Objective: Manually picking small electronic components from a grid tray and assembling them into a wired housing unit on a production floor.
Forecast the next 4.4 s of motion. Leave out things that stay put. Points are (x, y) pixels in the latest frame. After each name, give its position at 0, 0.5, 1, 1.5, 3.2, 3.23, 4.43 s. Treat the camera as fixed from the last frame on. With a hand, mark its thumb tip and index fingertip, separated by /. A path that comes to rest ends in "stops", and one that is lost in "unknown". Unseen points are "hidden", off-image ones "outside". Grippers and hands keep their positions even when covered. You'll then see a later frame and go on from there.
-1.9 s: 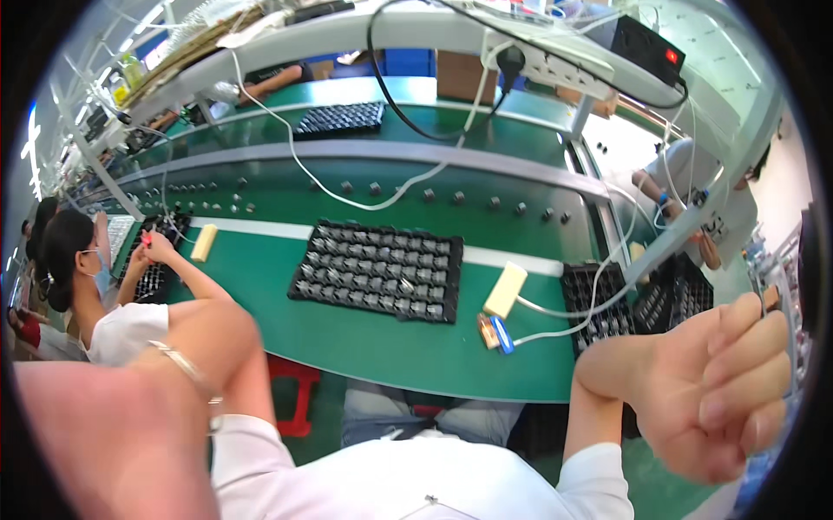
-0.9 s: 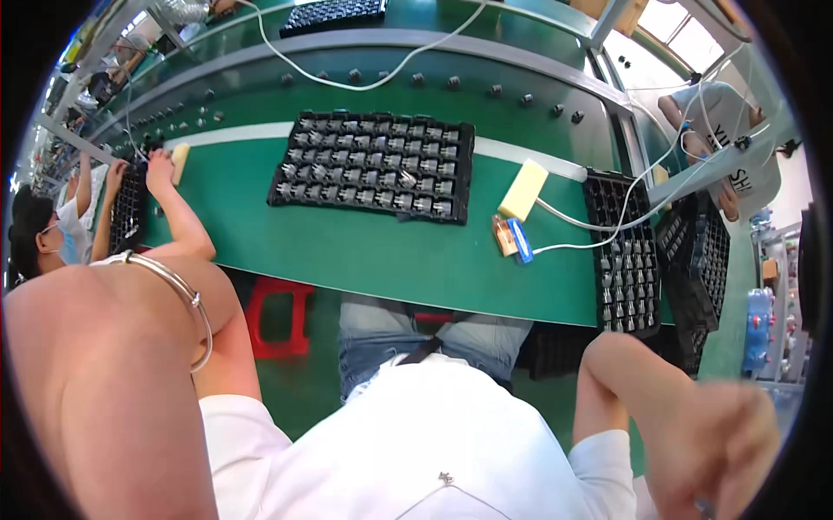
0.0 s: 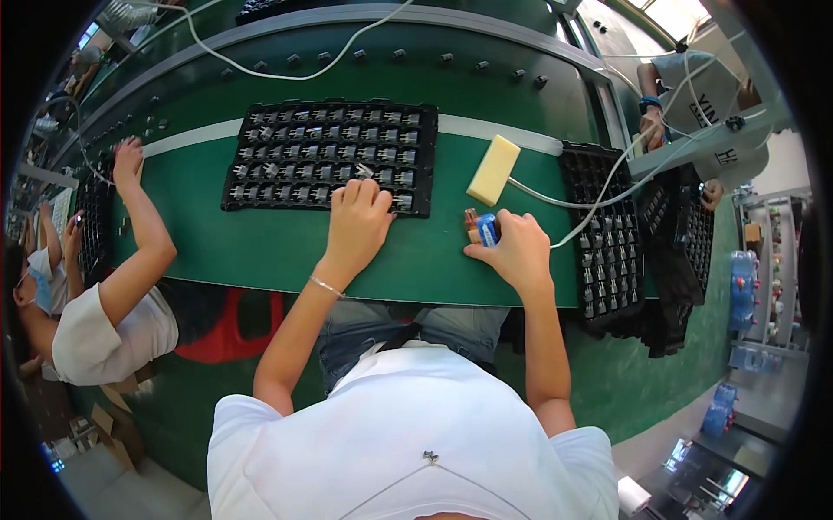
blue and tan wired tester: (483, 229) (534, 142) (519, 154) (526, 152) (481, 180) (482, 180) (516, 164)
left hand: (389, 216)/(386, 208) (248, 207)/(238, 200) (230, 187)/(227, 188) (231, 180)/(224, 181) (468, 198)/(451, 176) (469, 200)/(451, 176) (245, 180)/(231, 187)
right hand: (474, 250)/(501, 231) (524, 144)/(513, 129) (505, 147)/(503, 139) (511, 144)/(507, 137) (475, 180)/(463, 169) (479, 180)/(466, 167) (502, 173)/(517, 160)

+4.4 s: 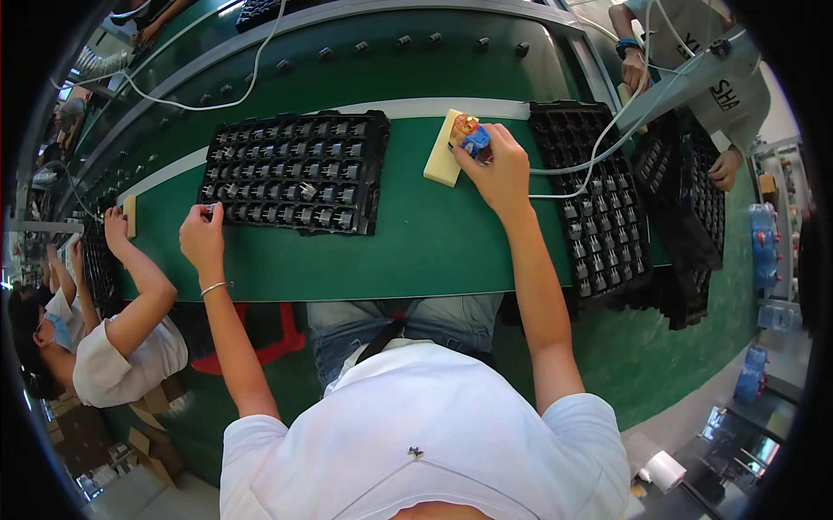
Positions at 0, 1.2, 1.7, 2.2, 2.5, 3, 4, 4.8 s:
blue and tan wired tester: (471, 136) (459, 51) (385, 159) (400, 165) (491, 131) (491, 139) (468, 131) (468, 137)
small grey pronged component: (208, 212) (319, 209) (343, 188) (357, 194) hidden hidden hidden hidden
small grey pronged component: hidden hidden hidden hidden hidden hidden (297, 200) (326, 213)
left hand: (218, 203)/(208, 212) (337, 206)/(331, 194) (363, 194)/(352, 187) (377, 195)/(366, 184) (250, 196)/(227, 199) (243, 207)/(233, 218) (296, 211)/(292, 198) (330, 214)/(325, 201)
right hand: (459, 149)/(475, 133) (446, 61)/(459, 55) (370, 172)/(367, 146) (396, 175)/(384, 156) (475, 135)/(485, 113) (476, 141)/(487, 120) (455, 142)/(469, 121) (453, 154)/(470, 128)

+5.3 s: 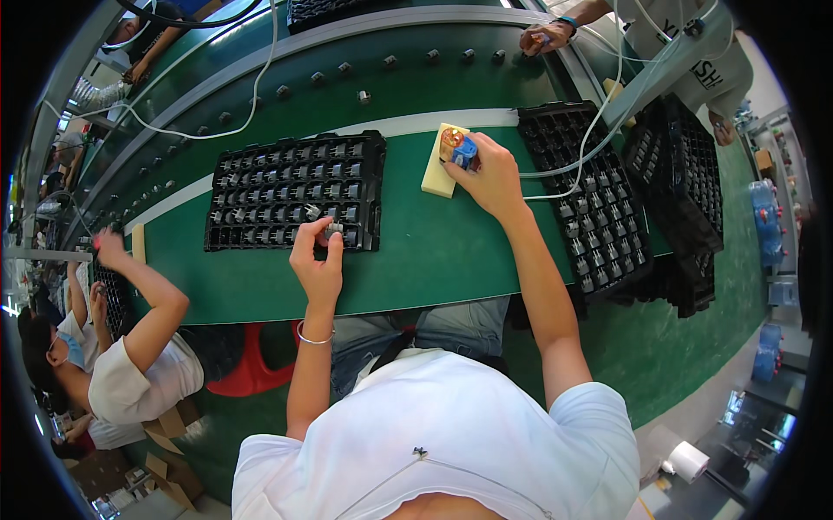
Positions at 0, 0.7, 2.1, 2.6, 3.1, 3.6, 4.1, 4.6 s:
blue and tan wired tester: (459, 148) (425, 77) (430, 164) (464, 145) (463, 149) (456, 103) (441, 67) (379, 179)
small grey pronged component: (333, 230) (305, 225) (385, 187) hidden hidden hidden hidden (375, 102)
small grey pronged component: hidden hidden hidden hidden (265, 221) (288, 223) (322, 220) (358, 201)
left hand: (336, 232)/(331, 220) (324, 222)/(324, 208) (324, 215)/(303, 205) (252, 229)/(242, 241) (268, 223)/(258, 218) (285, 226)/(287, 212) (320, 224)/(312, 214) (357, 211)/(343, 204)
right hand: (448, 166)/(461, 141) (417, 91)/(428, 78) (422, 169)/(419, 152) (451, 157)/(465, 132) (450, 160)/(463, 138) (441, 113)/(456, 99) (428, 82)/(440, 75) (365, 191)/(358, 178)

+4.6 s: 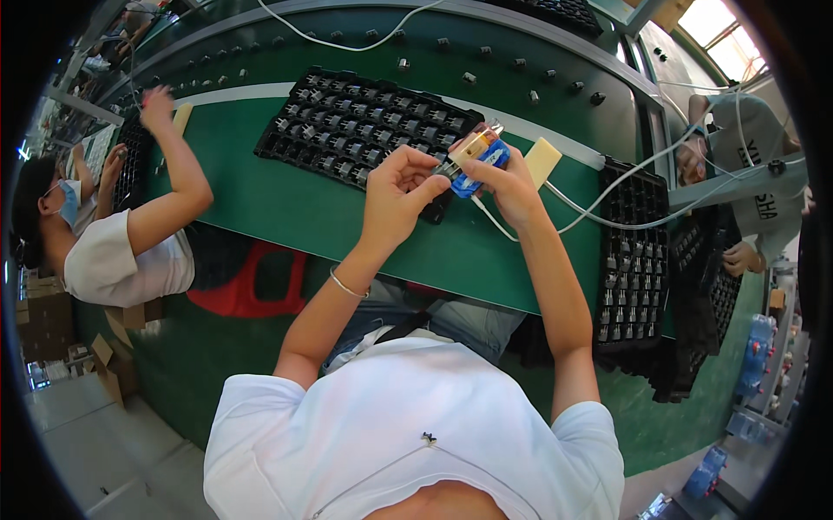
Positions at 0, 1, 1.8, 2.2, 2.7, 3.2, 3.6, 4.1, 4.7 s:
blue and tan wired tester: (479, 160) (563, 164) (551, 165) (552, 165) (552, 139) (560, 89) (485, 161) (483, 170) (485, 170)
small grey pronged component: (446, 170) hidden hidden hidden hidden hidden (540, 98) stops
small grey pronged component: hidden hidden (398, 162) (405, 166) (398, 168) (392, 172) (455, 173) (459, 181) (457, 182)
left hand: (447, 180)/(435, 167) (335, 159)/(311, 162) (384, 169)/(377, 157) (396, 173)/(391, 160) (392, 169)/(391, 159) (391, 177)/(391, 165) (447, 179)/(441, 166) (452, 188)/(445, 175) (443, 184)/(438, 165)
right hand: (463, 164)/(457, 149) (544, 166)/(562, 152) (534, 172)/(551, 156) (534, 171)/(553, 157) (535, 141)/(551, 132) (545, 96)/(558, 94) (477, 156)/(472, 145) (475, 170)/(465, 159) (485, 173)/(473, 155)

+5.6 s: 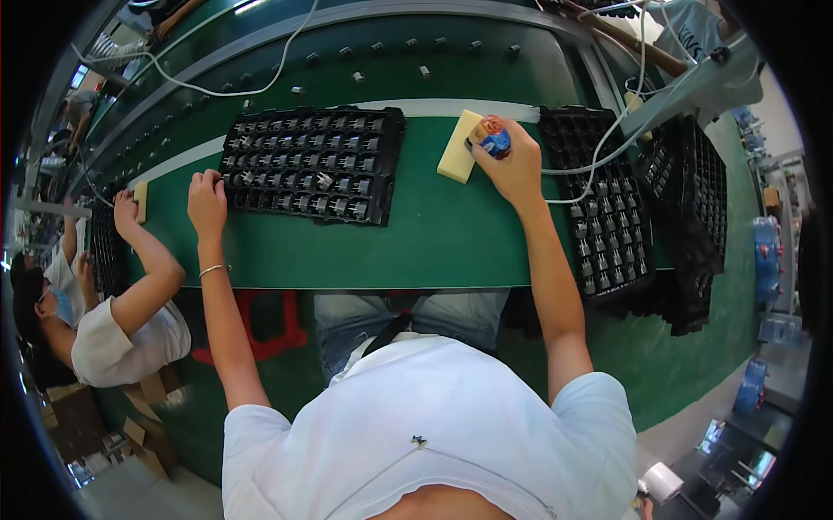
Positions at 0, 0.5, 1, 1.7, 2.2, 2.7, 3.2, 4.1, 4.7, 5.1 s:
blue and tan wired tester: (492, 138) (481, 133) (483, 132) (476, 53) (435, 115) (419, 158) (421, 161) (482, 136) (483, 133) (482, 111)
small grey pronged component: hidden hidden (228, 165) (318, 176) (365, 179) (385, 177) (386, 179) hidden hidden hidden
small grey pronged component: hidden hidden hidden hidden hidden hidden hidden hidden (294, 188) (315, 200)
left hand: (218, 180)/(216, 177) (219, 178)/(216, 178) (222, 169)/(222, 168) (311, 168)/(326, 160) (369, 172)/(375, 164) (391, 180)/(382, 179) (394, 183)/(383, 178) (292, 195)/(272, 207) (295, 192)/(287, 187) (319, 203)/(310, 193)
right hand: (478, 144)/(492, 121) (469, 147)/(483, 124) (470, 145)/(481, 122) (460, 60)/(475, 50) (418, 122)/(418, 104) (405, 161)/(400, 148) (406, 165)/(403, 153) (467, 143)/(485, 120) (465, 144)/(483, 120) (462, 118)/(479, 100)

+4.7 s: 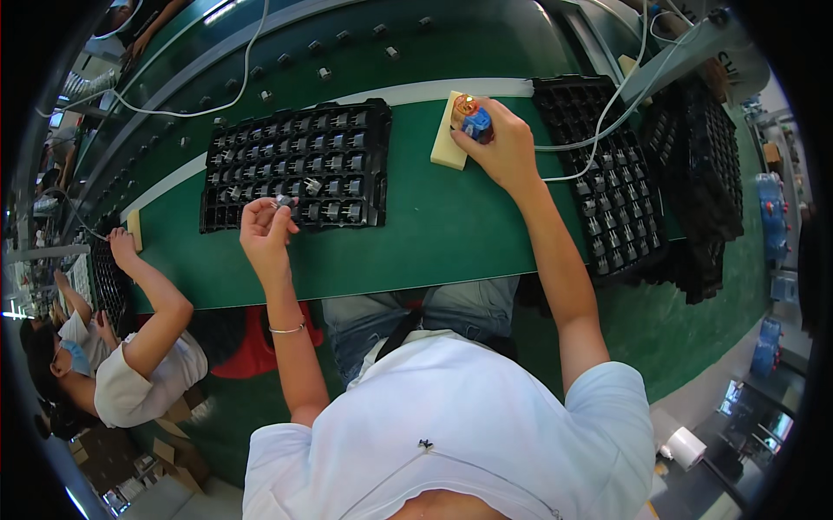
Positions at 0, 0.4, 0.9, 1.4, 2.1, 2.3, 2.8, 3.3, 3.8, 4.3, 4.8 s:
blue and tan wired tester: (474, 118) (470, 94) (453, 31) (360, 128) (353, 179) (376, 175) (490, 108) (475, 116) (475, 116) (453, 36) (445, 66)
small grey pronged component: (282, 201) (305, 210) (308, 217) (313, 196) (338, 205) (359, 201) hidden hidden hidden hidden hidden
small grey pronged component: hidden hidden hidden hidden hidden hidden hidden (218, 199) (250, 159) (347, 136) (376, 129)
left hand: (283, 205)/(275, 201) (310, 213)/(300, 203) (312, 216)/(308, 205) (323, 205)/(305, 192) (348, 217)/(331, 198) (347, 209)/(327, 188) (225, 191)/(217, 205) (219, 195)/(216, 204) (240, 162)/(245, 162) (330, 122)/(355, 127) (365, 130)/(369, 125)
right hand: (456, 132)/(472, 103) (450, 103)/(466, 83) (439, 41)/(456, 31) (341, 139)/(344, 122) (342, 191)/(338, 175) (372, 187)/(358, 164) (470, 117)/(486, 88) (460, 127)/(474, 103) (460, 124)/(475, 104) (439, 50)/(453, 37) (425, 69)/(429, 60)

